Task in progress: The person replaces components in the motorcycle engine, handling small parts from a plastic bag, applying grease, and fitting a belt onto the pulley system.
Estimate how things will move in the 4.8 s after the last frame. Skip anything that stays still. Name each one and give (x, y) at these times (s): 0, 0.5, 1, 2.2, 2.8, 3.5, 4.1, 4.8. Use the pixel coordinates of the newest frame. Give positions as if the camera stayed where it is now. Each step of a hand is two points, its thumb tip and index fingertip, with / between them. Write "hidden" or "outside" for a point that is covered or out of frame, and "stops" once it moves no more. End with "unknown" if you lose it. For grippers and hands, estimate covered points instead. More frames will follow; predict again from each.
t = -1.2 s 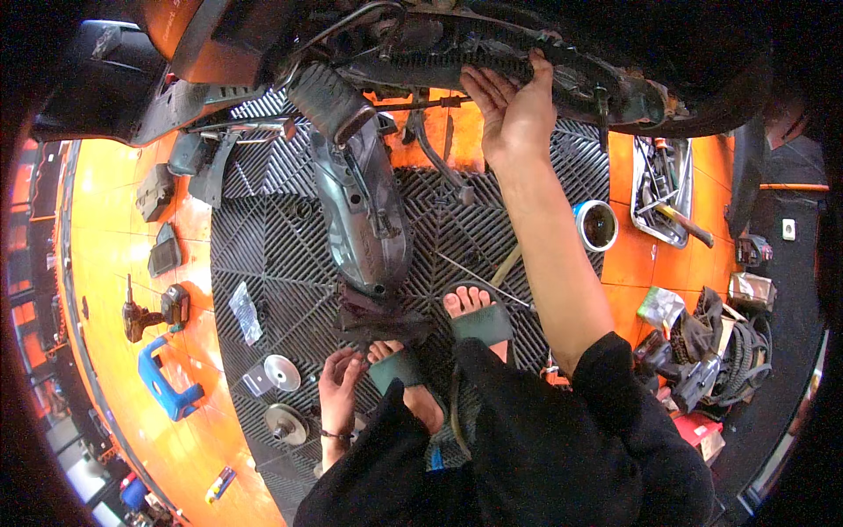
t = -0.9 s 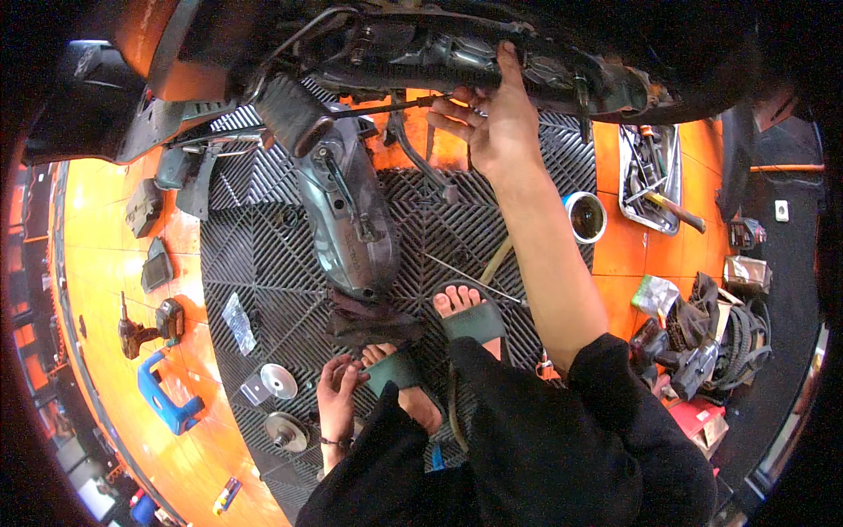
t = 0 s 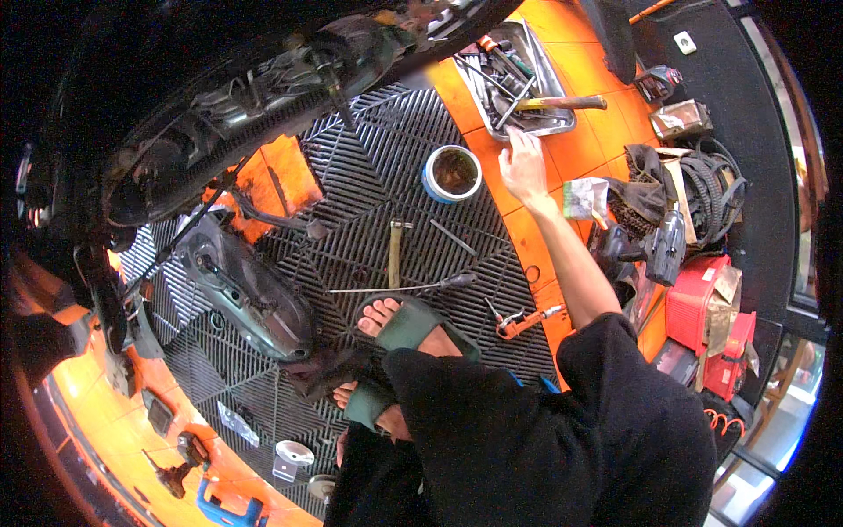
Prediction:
metal tool tray: (515, 82) (505, 106) (498, 116) stops
black toothed drive belt: (237, 142) (237, 142) (237, 142) (237, 142) (237, 142) (261, 132) hidden hidden
left hand: (345, 423)/(346, 418) (343, 416)/(344, 412) (344, 421)/(344, 418) (359, 426)/(356, 421) (194, 277)/(195, 267) (161, 223)/(159, 207) (199, 286)/(201, 276) (316, 441)/(277, 454)
right hand: (494, 150)/(496, 131) (505, 192)/(499, 170) (511, 163)/(519, 159) (522, 155)/(531, 151) (211, 225)/(211, 204) (167, 186)/(170, 166) (200, 198)/(208, 181) (332, 347)/(316, 344)

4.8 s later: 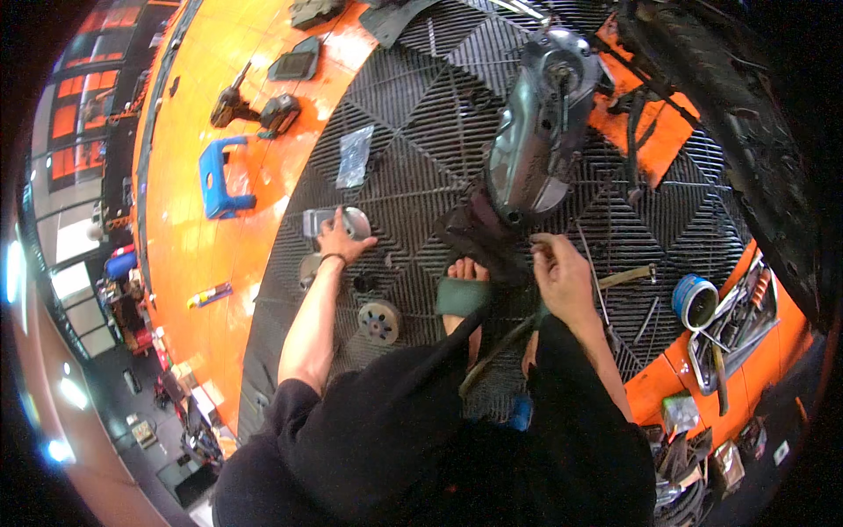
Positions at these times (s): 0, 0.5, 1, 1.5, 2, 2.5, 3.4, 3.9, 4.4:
silver pulley disc: (352, 224) (351, 211) (395, 198) (664, 62) (673, 52) (673, 40) (663, 28) (657, 23) (657, 23)
left hand: (373, 243)/(335, 205) (370, 225)/(332, 193) (381, 183)/(395, 179) (614, 71)/(613, 78) (664, 34)/(667, 41) (706, 54)/(671, 12) (709, 91)/(698, 63) (473, 305)/(473, 295) (458, 295)/(458, 287)
right hand: (540, 254)/(538, 236) (524, 243)/(525, 228) (511, 249)/(521, 217) (658, 81)/(675, 77) (665, 58)/(688, 54) (600, 205)/(629, 188) (527, 276)/(537, 274) (658, 335)/(665, 337) (670, 350)/(681, 350)

